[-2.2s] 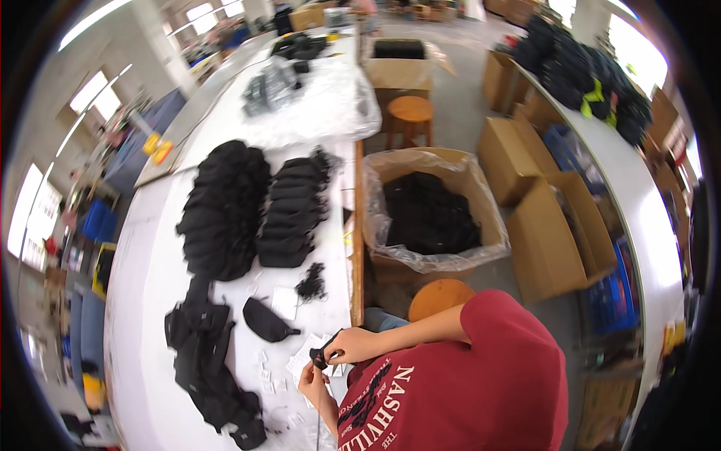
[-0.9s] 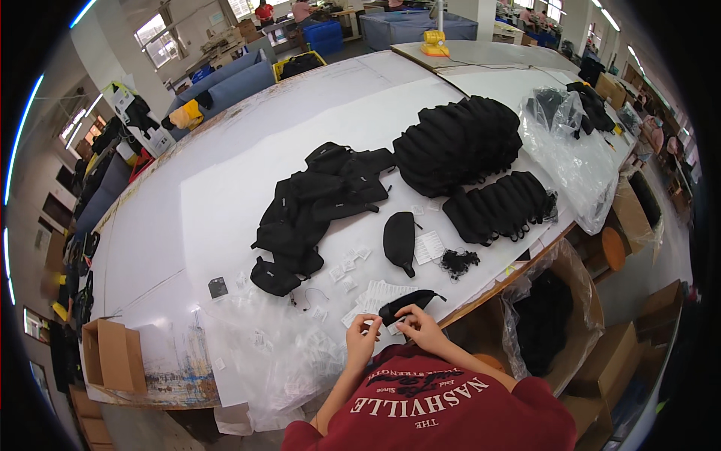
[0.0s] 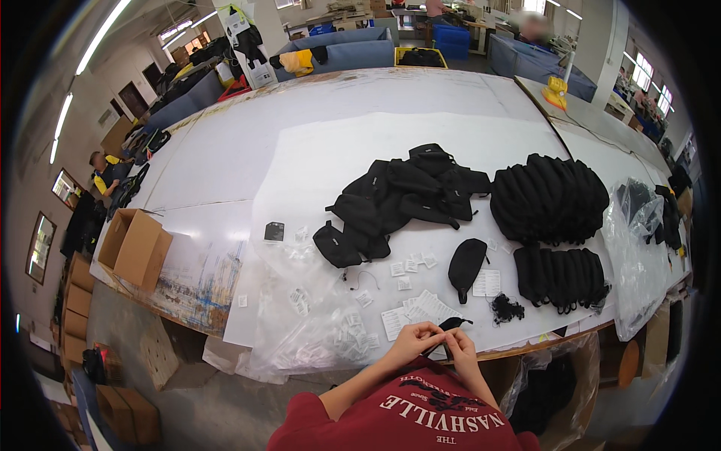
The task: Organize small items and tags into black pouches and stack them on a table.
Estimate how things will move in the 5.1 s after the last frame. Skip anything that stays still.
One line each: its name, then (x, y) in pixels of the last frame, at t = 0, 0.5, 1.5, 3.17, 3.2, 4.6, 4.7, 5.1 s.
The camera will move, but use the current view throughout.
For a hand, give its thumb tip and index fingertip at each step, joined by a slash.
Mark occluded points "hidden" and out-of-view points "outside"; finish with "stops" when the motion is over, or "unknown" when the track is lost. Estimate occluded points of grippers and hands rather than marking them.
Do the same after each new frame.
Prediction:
black zippered pouch: (446, 334) (444, 327) (442, 333) (421, 330) (421, 330) (431, 325) stops
black hang tag with white label: (439, 352) (437, 349) (429, 349) (426, 341) (427, 340) (423, 345) stops
left hand: (441, 336)/(442, 337) (440, 338)/(439, 338) (425, 334)/(427, 329) (405, 324)/(407, 324) (405, 324)/(407, 325) (418, 334)/(417, 338) stops
right hand: (448, 335)/(442, 340) (451, 332)/(448, 339) (433, 342)/(429, 342) (421, 346)/(422, 332) (423, 345)/(425, 330) (432, 332)/(429, 336) stops

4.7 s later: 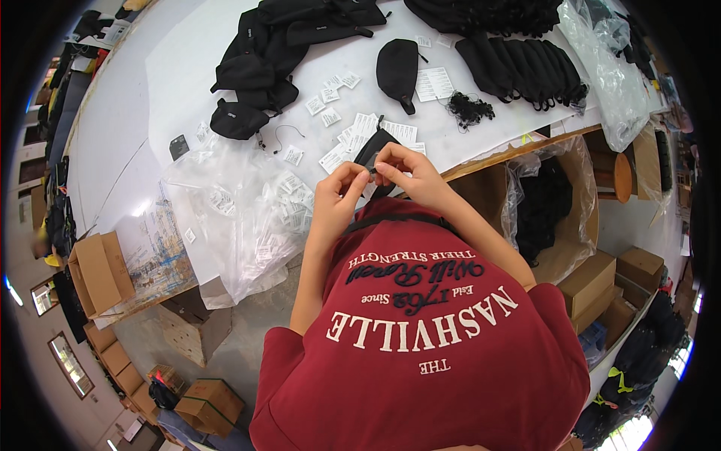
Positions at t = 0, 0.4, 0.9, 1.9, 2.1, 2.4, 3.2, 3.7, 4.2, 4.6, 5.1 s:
black zippered pouch: (376, 156) (377, 155) (379, 162) (395, 182) (395, 193) (396, 201) (388, 195) (370, 192) (392, 201) (393, 199) (395, 169)
black hang tag with white label: (376, 185) (379, 185) (388, 167) hidden hidden hidden hidden (481, 163) (455, 107) (458, 112) hidden
left hand: (365, 175)/(366, 180) (369, 176)/(367, 178) (366, 155)/(364, 154) (369, 187)/(377, 178) (372, 201)/(380, 191) (375, 209)/(380, 195) (365, 210)/(355, 200) (347, 212)/(345, 200) (388, 220)/(399, 215) (391, 215)/(401, 206) (385, 183)/(386, 172)
right hand: (380, 167)/(379, 172) (382, 172)/(385, 173) (405, 170)/(411, 176) (413, 172)/(414, 168) (409, 182)/(410, 177) (408, 189)/(410, 185) (423, 184)/(410, 183) (488, 154)/(458, 136) (460, 99)/(450, 121) (464, 104)/(454, 125) (403, 170)/(425, 167)

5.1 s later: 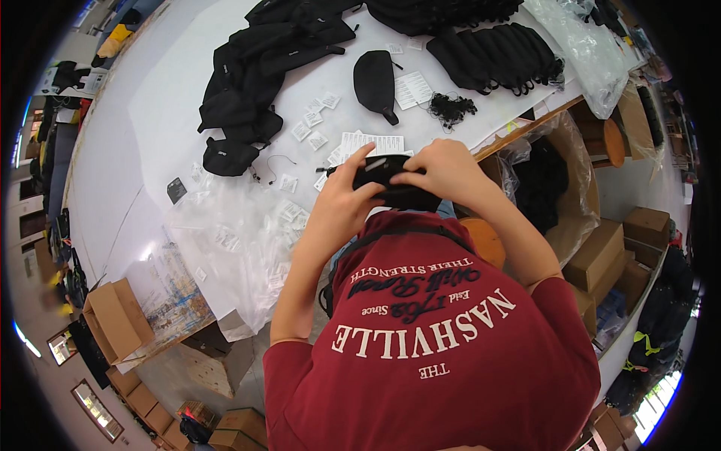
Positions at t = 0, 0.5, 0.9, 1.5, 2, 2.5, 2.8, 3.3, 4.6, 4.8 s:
black zippered pouch: (389, 184) (385, 193) (393, 177) (351, 151) (374, 167) (364, 163) (333, 151) (372, 159) (467, 51) (467, 51)
small white sachet: (317, 141) (312, 140) (346, 127) hidden hidden hidden hidden hidden hidden hidden
left hand: (381, 199)/(379, 188) (324, 140)/(317, 132) (349, 139)/(340, 129) (339, 154)/(344, 141) (376, 162)/(369, 143) (358, 152)/(366, 142) (321, 140)/(338, 135) (339, 170)/(301, 144) (334, 193)/(329, 184) (334, 200)/(336, 183)
right hand: (396, 183)/(418, 176) (404, 204)/(417, 197) (407, 189)/(418, 182) (381, 175)/(386, 159) (409, 143)/(404, 160) (387, 152)/(394, 145) (383, 202)/(384, 195) (402, 179)/(387, 139) (437, 137)/(443, 136) (434, 127)/(440, 128)

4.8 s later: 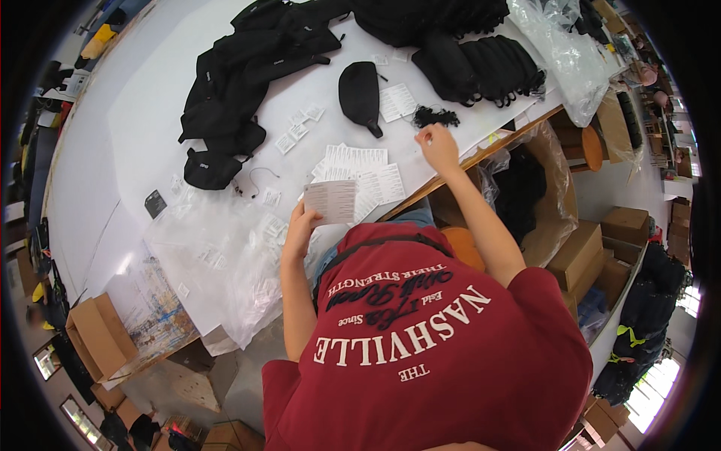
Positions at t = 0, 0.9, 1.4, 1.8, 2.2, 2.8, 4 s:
black zippered pouch: (359, 95) (359, 95) (359, 95) (359, 95) (359, 95) (359, 95) (348, 150)
black hang tag with white label: (330, 203) (332, 202) (346, 201) (339, 205) (356, 218) (385, 182) (363, 189)
thin black tag string: hidden (457, 112) (366, 182) (354, 180) (358, 187) (401, 153) (355, 172)
left hand: (317, 214)/(319, 195) (330, 199)/(321, 190) (350, 199)/(344, 183) (344, 199)/(345, 187) (352, 191)/(354, 187) (395, 146)/(392, 147) (340, 175)/(337, 175)
right hand: (416, 138)/(423, 138) (452, 110)/(451, 112) (367, 185)/(371, 187) (363, 185)/(367, 181) (364, 188)/(366, 190) (409, 160)/(401, 168) (368, 180)/(366, 172)

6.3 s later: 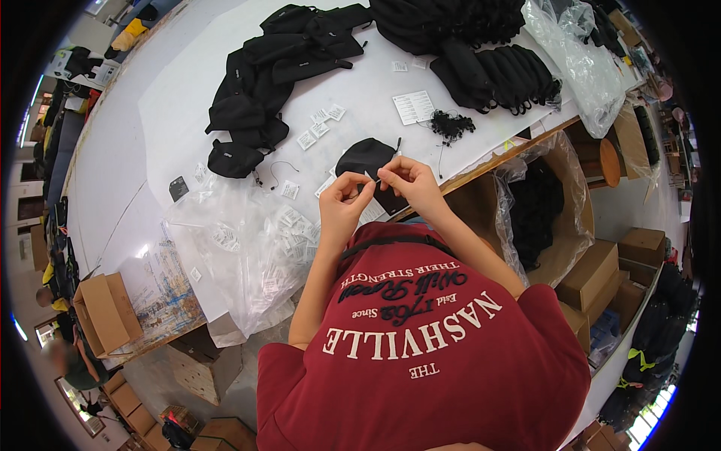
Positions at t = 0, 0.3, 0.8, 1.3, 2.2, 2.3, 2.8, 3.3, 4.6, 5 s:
black zippered pouch: (366, 160) (367, 160) (385, 171) (407, 206) (391, 171) (386, 173) (390, 179) (408, 176) (362, 217) (374, 217)
black hang tag with white label: (390, 200) (390, 201) (406, 138) (403, 148) (426, 122) (423, 123) (423, 122) hidden (466, 123) (472, 120)
thin black tag string: (375, 179) (377, 183) (402, 157) (436, 169) hidden hidden hidden hidden hidden (439, 150)
left hand: (372, 185)/(368, 187) (375, 186)/(373, 188) (382, 159)/(389, 150) (388, 208)/(388, 184) (377, 182)/(374, 181) (375, 180)/(368, 180) (376, 182)/(376, 183) (383, 186)/(380, 186) (356, 227)/(355, 220) (354, 240)/(348, 234)
right hand: (380, 173)/(382, 177) (379, 177)/(381, 179) (419, 138)/(415, 145) (458, 142)/(450, 155) (478, 127)/(474, 131) (473, 119)/(470, 125) (455, 106)/(459, 113) (413, 143)/(392, 131) (457, 125)/(453, 114) (473, 117)/(471, 121)

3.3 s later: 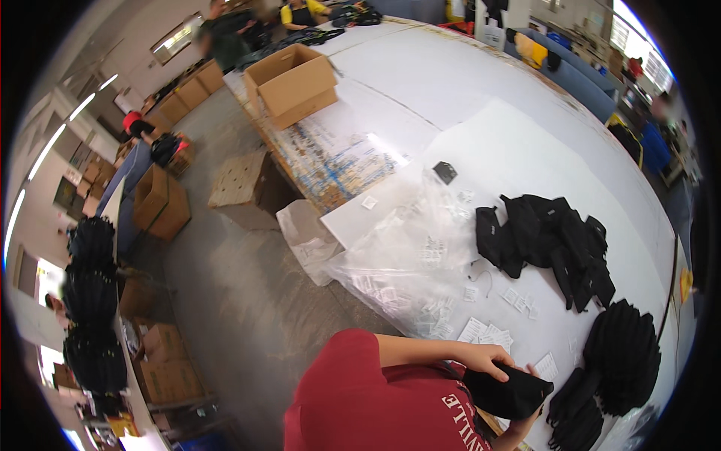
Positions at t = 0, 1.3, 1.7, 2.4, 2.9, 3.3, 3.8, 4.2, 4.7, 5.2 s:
black zippered pouch: (508, 391) (483, 377) (482, 381) (486, 379) (482, 388) (490, 383) (513, 361) (514, 330) (512, 369) (515, 354)
black hang tag with white label: hidden (546, 414) (550, 417) (544, 398) hidden hidden hidden hidden hidden hidden
left hand: (505, 380)/(500, 376) (475, 372)/(475, 366) (468, 375)/(467, 366) (477, 372)/(478, 363) (478, 382)/(484, 380) (496, 298)/(504, 294) (521, 350)/(531, 331) (509, 328)/(512, 322) (505, 374)/(515, 365) (511, 346)/(515, 348)
right hand: (533, 387)/(535, 367) (544, 408)/(550, 402) (553, 417)/(549, 416) (550, 399)/(534, 403) (481, 400)/(486, 403) (488, 400)/(493, 401) (507, 377)/(512, 378) (523, 368)/(528, 363) (543, 373)/(551, 362) (507, 386)/(517, 385)

